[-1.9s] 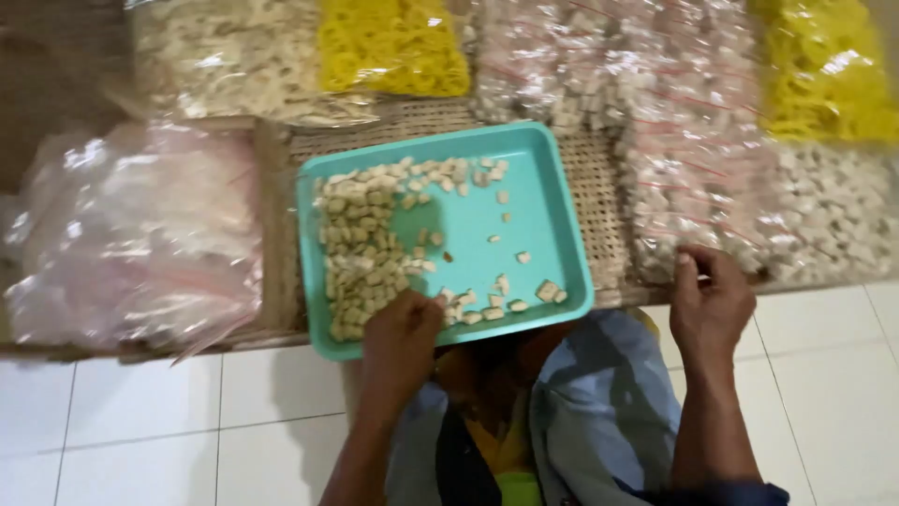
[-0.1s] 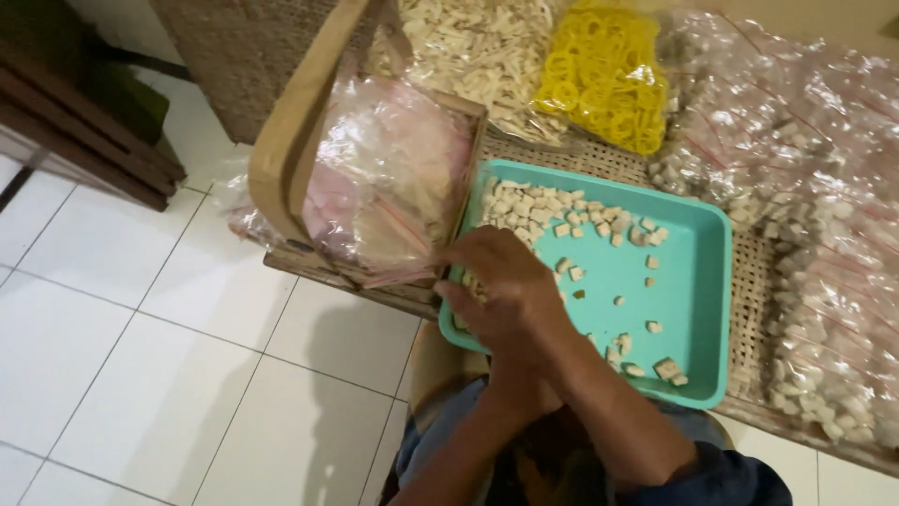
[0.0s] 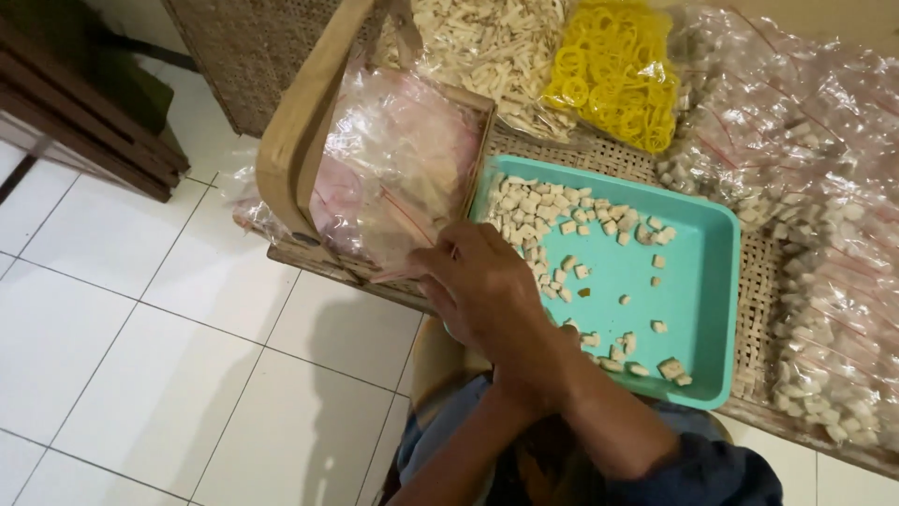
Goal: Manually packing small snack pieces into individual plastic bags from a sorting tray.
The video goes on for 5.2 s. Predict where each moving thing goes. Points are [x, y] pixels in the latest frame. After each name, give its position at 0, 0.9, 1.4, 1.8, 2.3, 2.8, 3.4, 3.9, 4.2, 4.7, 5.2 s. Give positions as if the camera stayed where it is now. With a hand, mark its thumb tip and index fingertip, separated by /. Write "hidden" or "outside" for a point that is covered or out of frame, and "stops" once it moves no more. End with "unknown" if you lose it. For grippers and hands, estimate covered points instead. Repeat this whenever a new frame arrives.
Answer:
small clear zip bag: [400, 261] [558, 256] [561, 275] [561, 286] [563, 282] [574, 313] [580, 325] [567, 326] [565, 317] stops
left hand: [478, 308]/[482, 285] [553, 296]/[504, 251] [533, 275]/[535, 290] [533, 277]/[524, 275] [560, 289]/[558, 310] [567, 310]/[561, 324] [571, 334]/[568, 338] [569, 341]/[575, 287] [564, 338]/[559, 291] [555, 342]/[556, 305] [563, 334]/[556, 298]
right hand: [422, 273]/[418, 261] [581, 258]/[578, 270] [596, 274]/[589, 288] [588, 284]/[582, 297] [558, 302]/[564, 317] [584, 302]/[580, 312] [583, 311]/[584, 309] [570, 327]/[575, 327] [577, 318]/[580, 311] [565, 332]/[567, 324] [573, 334]/[567, 303]

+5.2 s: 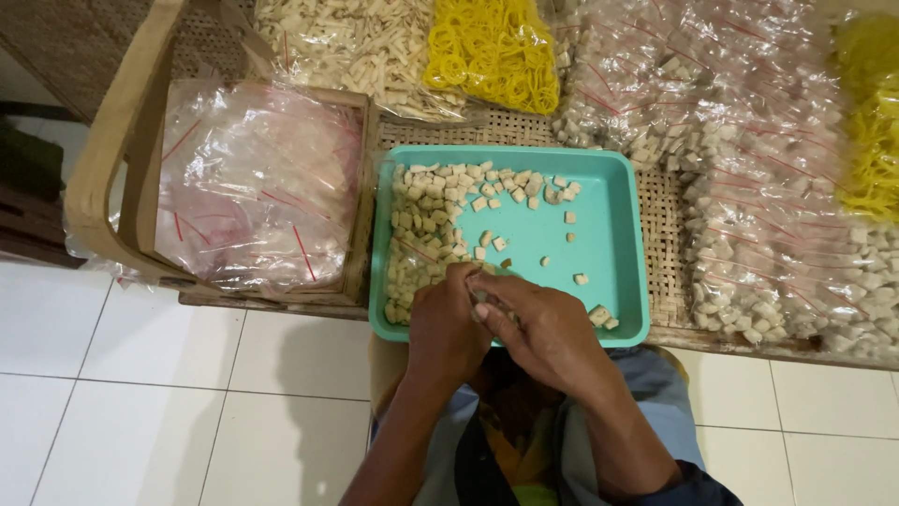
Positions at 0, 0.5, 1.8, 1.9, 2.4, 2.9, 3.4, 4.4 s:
small clear zip bag: [478, 297] [379, 282] [429, 274] [443, 278] [448, 285] [434, 279] [437, 278] [454, 282]
crumpled clear plastic bag: hidden [444, 265] [581, 229] stops
beige snack piece: hidden hidden [494, 253] [505, 243] [452, 276] hidden hidden hidden
left hand: [488, 307]/[474, 274] [411, 258]/[384, 256] [457, 259]/[433, 252] [464, 265]/[443, 257] [466, 287]/[455, 262] [463, 265]/[440, 252] [467, 272]/[442, 254] [476, 282]/[462, 261]
right hand: [487, 309]/[474, 279] [468, 274]/[468, 253] [496, 264]/[497, 253] [503, 251]/[498, 243] [467, 275]/[453, 263] [491, 265]/[480, 244] [486, 277]/[488, 270] [470, 270]/[469, 249]

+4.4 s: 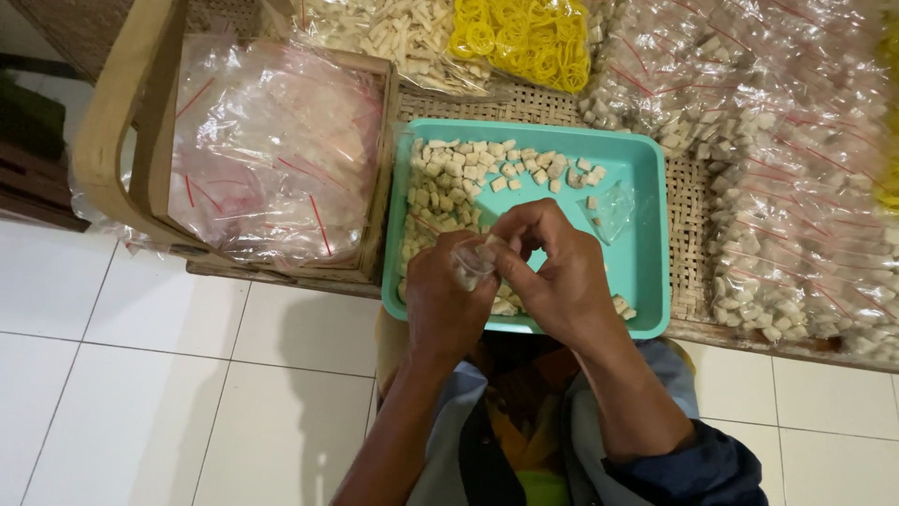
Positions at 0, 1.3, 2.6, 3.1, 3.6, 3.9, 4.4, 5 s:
small clear zip bag: [472, 261] [447, 259] [484, 270] [481, 267] [446, 260] [441, 259] [446, 258] [456, 260]
beige snack piece: hidden hidden [523, 235] [489, 255] hidden hidden hidden hidden
left hand: [495, 263]/[482, 241] [480, 247]/[454, 231] [512, 269]/[488, 243] [508, 268]/[488, 240] [493, 249]/[466, 239] [483, 246]/[458, 239] [482, 245]/[459, 237] [496, 252]/[472, 238]
right hand: [492, 250]/[492, 227] [514, 232]/[512, 222] [519, 236]/[518, 224] [502, 256]/[502, 244] [587, 269]/[582, 262] [586, 293]/[575, 280] [559, 306]/[559, 297] [547, 297]/[556, 290]

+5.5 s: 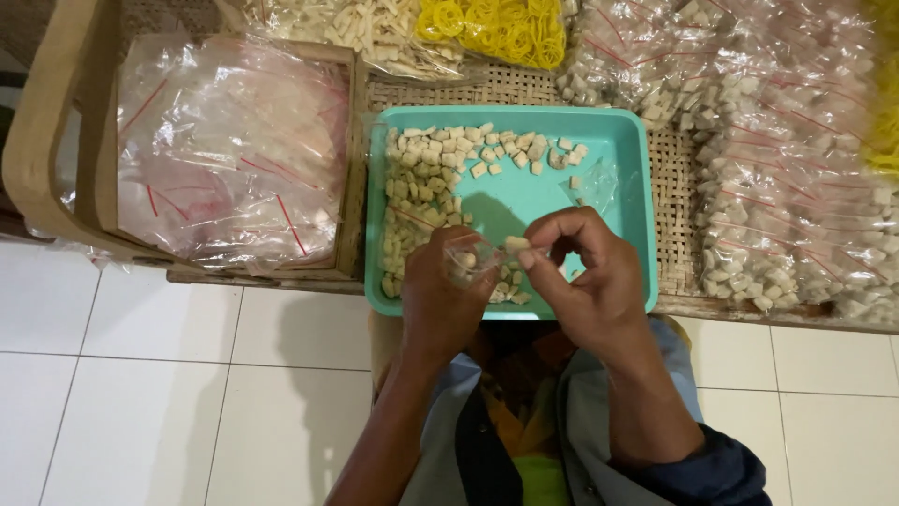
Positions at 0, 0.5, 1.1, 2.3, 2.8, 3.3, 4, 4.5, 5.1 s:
small clear zip bag: [471, 261] [476, 262] [468, 258] [475, 268] [518, 258] [506, 262] [502, 266] [493, 273] [500, 284]
beige snack piece: [515, 245] [466, 257] [457, 255] hidden hidden hidden hidden hidden hidden
left hand: [499, 257]/[477, 244] [501, 261]/[482, 242] [497, 259]/[475, 235] [511, 273]/[487, 237] [504, 265]/[506, 246] [500, 258]/[502, 253] [498, 256]/[502, 245] [493, 253]/[494, 246] [500, 287]/[505, 274]
right hand: [517, 253]/[535, 247] [529, 240]/[517, 236] [516, 304]/[521, 293] [490, 260]/[485, 249] [539, 232]/[546, 216] [526, 246]/[526, 224] [529, 245]/[526, 225] [509, 273]/[507, 236] [511, 266]/[508, 235]

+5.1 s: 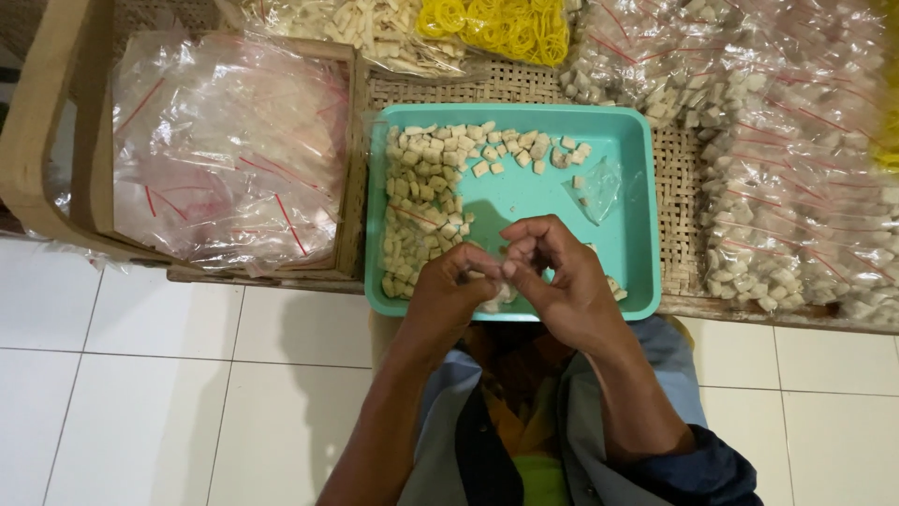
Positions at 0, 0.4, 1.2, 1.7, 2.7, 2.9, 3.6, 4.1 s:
small clear zip bag: [497, 284] [499, 271] [504, 277] [509, 275] [710, 109] [702, 107] [685, 102] [685, 102]
left hand: [497, 286]/[502, 273] [482, 252]/[506, 252] [486, 253]/[489, 252] [490, 254]/[490, 255] [475, 240]/[477, 234] [475, 239]/[477, 233] [462, 250]/[465, 272] [493, 283]/[481, 305]
right hand: [508, 265]/[506, 234] [530, 236]/[534, 218] [515, 268]/[508, 265] [521, 259]/[521, 263] [727, 77]/[718, 85] [730, 90]/[720, 83] [552, 253]/[542, 236] [432, 226]/[430, 199]

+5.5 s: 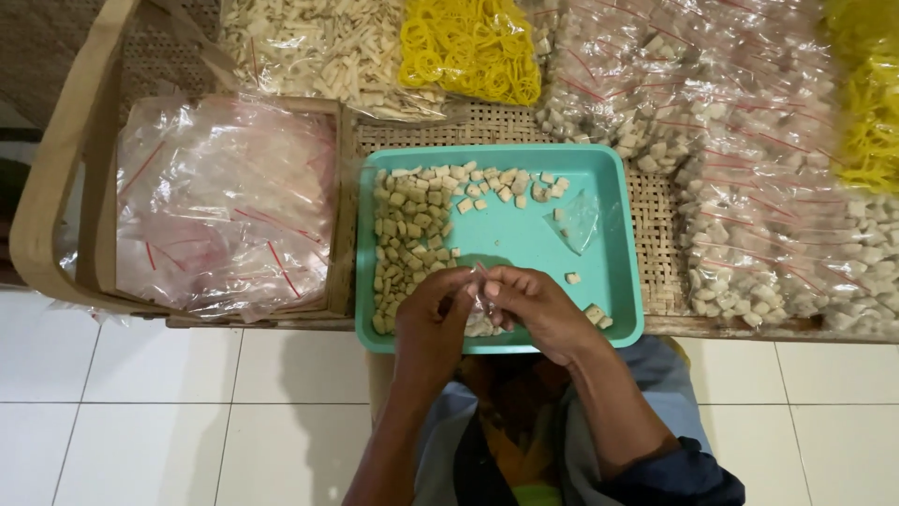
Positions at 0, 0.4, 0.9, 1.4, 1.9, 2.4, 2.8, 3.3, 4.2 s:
small clear zip bag: [479, 291] [475, 279] [473, 267] [476, 268] [477, 268] [477, 272] [476, 266] [481, 291] [483, 294]
left hand: [468, 288]/[476, 277] [459, 283]/[453, 256] [464, 288]/[472, 293] [455, 293]/[466, 281] [462, 295]/[476, 292] stops
right hand: [486, 283]/[475, 291] [487, 290]/[486, 296] [469, 303]/[478, 306] [483, 288]/[481, 294] [482, 294]/[480, 299] [488, 289]/[481, 282] [479, 288]/[479, 286] [480, 293]/[478, 285] [494, 285]/[489, 284]

